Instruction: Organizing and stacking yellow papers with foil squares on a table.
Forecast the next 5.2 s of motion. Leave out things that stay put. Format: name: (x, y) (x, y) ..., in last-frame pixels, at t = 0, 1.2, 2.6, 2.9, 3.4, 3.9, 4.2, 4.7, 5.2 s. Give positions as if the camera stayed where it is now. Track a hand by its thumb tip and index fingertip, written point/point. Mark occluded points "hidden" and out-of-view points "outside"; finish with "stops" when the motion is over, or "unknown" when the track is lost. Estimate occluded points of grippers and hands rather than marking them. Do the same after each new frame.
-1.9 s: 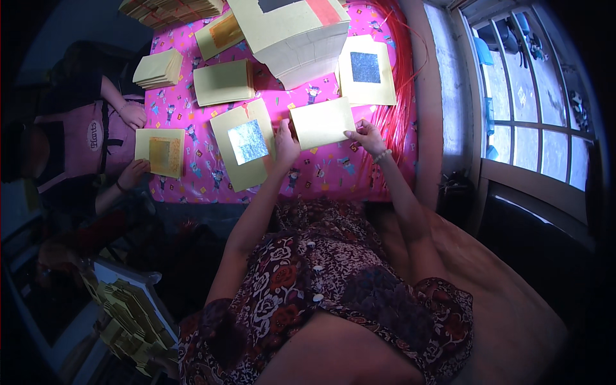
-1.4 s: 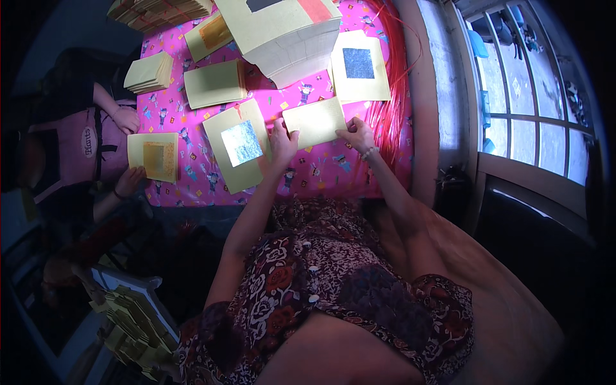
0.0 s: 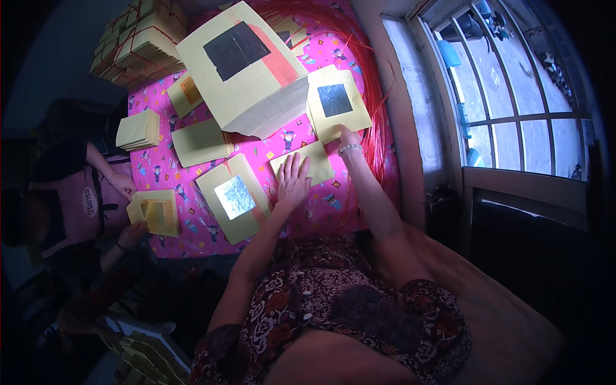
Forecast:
thin stack of yellow foil papers: (336, 102) (353, 129) (346, 104) (336, 106) (333, 113) stops
left hand: (310, 178)/(306, 158) (326, 150)/(321, 134) (277, 206)/(271, 193) (256, 225)/(247, 215) (259, 220)/(251, 207) (258, 215)/(253, 211) (259, 213)/(255, 210) (257, 214)/(253, 211) (244, 225)/(236, 210)
right hand: (339, 124)/(344, 121) (366, 157)/(369, 147) (350, 121)/(353, 119) (348, 128)/(360, 127) (277, 212)/(274, 202) (273, 203)/(277, 198) (275, 205)/(277, 198) (274, 206)/(276, 200) (267, 202)/(269, 195)

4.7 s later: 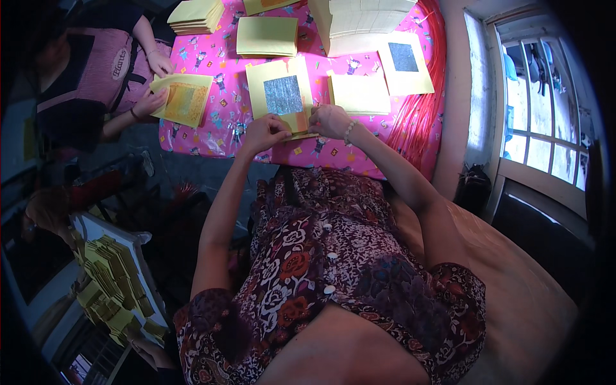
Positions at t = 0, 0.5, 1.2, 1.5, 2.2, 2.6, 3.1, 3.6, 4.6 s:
yellow paper with silver foil square: (281, 96) (278, 95) (273, 85) (274, 85) (276, 87) (277, 89) (276, 88) (274, 83) (277, 90)
left hand: (289, 135)/(285, 132) (272, 142)/(269, 122) (259, 105)/(252, 107) (261, 105)/(251, 108) (261, 105)/(251, 105) (259, 104)/(251, 105) (267, 105)/(266, 99) (280, 104)/(267, 95) (252, 112)/(251, 111)
right hand: (311, 132)/(314, 128) (308, 123)/(312, 117) (300, 96)/(314, 100) (301, 96)/(313, 100) (301, 95)/(314, 99) (300, 94)/(313, 98) (299, 93)/(312, 97) (290, 103)/(299, 97) (291, 107)/(298, 102)

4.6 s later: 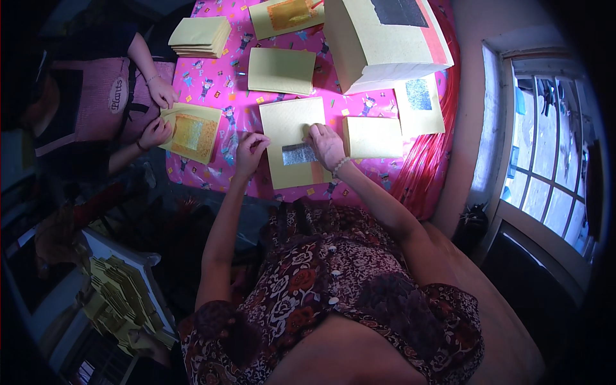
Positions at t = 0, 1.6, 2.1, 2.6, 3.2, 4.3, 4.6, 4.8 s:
yellow paper with silver foil square: (293, 122) (371, 134) (368, 135) (372, 135) (379, 139) stops
left hand: (266, 142)/(265, 140) (347, 143)/(339, 133) (345, 145)/(337, 132) (338, 153)/(331, 136) (296, 183)/(294, 168) (297, 178)/(294, 173) (296, 180)/(294, 173) (286, 178)/(287, 162)
right hand: (306, 140)/(312, 134) (396, 137)/(396, 132) (391, 139)/(391, 134) (396, 135)/(399, 130) (319, 180)/(316, 164) (319, 174)/(324, 169) (318, 172)/(324, 167) (318, 164)/(324, 157)

